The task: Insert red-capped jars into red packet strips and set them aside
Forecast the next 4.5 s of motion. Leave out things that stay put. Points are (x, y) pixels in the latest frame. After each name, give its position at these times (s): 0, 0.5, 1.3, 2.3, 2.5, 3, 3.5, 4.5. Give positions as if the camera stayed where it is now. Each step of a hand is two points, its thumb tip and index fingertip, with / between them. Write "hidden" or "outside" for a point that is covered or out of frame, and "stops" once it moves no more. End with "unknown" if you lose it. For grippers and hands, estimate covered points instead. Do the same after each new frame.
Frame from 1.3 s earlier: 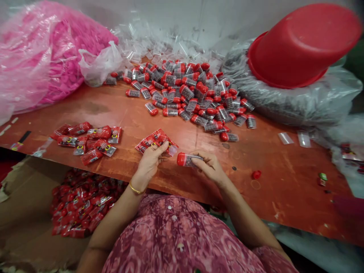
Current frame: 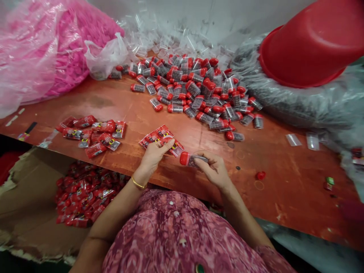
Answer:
red-capped clear jar: (191, 160) (190, 159) (187, 153) (177, 146) (174, 147) (169, 149) (165, 145) hidden
red printed packet sleeve: (173, 146) (174, 145) (176, 142) (170, 140) (167, 142) (163, 143) (163, 143) (135, 124)
left hand: (178, 140)/(176, 145) (178, 141)/(177, 147) (187, 148)/(183, 145) (176, 142)/(178, 144) (175, 139)/(176, 143) (170, 137)/(172, 145) (168, 142)/(171, 147) (143, 130)/(139, 123)
right hand: (194, 160)/(192, 162) (193, 160)/(189, 161) (192, 152)/(187, 152) unknown

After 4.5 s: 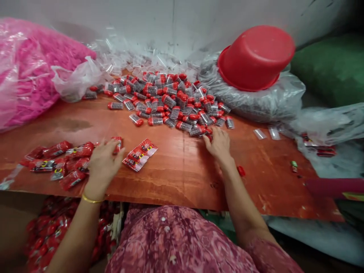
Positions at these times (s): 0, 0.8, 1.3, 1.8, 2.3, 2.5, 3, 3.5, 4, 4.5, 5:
red-capped clear jar: hidden (190, 151) (193, 150) (193, 150) (193, 150) (194, 148) (194, 154) (191, 175) (184, 173) (177, 165) (166, 164)
red printed packet sleeve: hidden (152, 147) (153, 146) (162, 144) (163, 155) (165, 156) (169, 156) (170, 158) (171, 160) (167, 155) (160, 158)
left hand: (124, 150)/(121, 142) (151, 147)/(152, 147) (151, 144)/(152, 145) (161, 149)/(158, 140) (167, 158)/(164, 158) (167, 154)/(163, 157) (169, 154)/(166, 157) (171, 156)/(168, 159) (174, 161)/(172, 161) (177, 163)/(171, 160) (170, 157)/(168, 156)
right hand: (204, 137)/(207, 131) (190, 157)/(188, 153) (177, 162)/(174, 163) (164, 148)/(161, 151) (168, 155)/(166, 163) (180, 150)/(180, 151) (192, 160)/(199, 150) (197, 174)/(189, 177) (189, 172)/(183, 175) (183, 165)/(177, 163) (172, 165)/(169, 163)

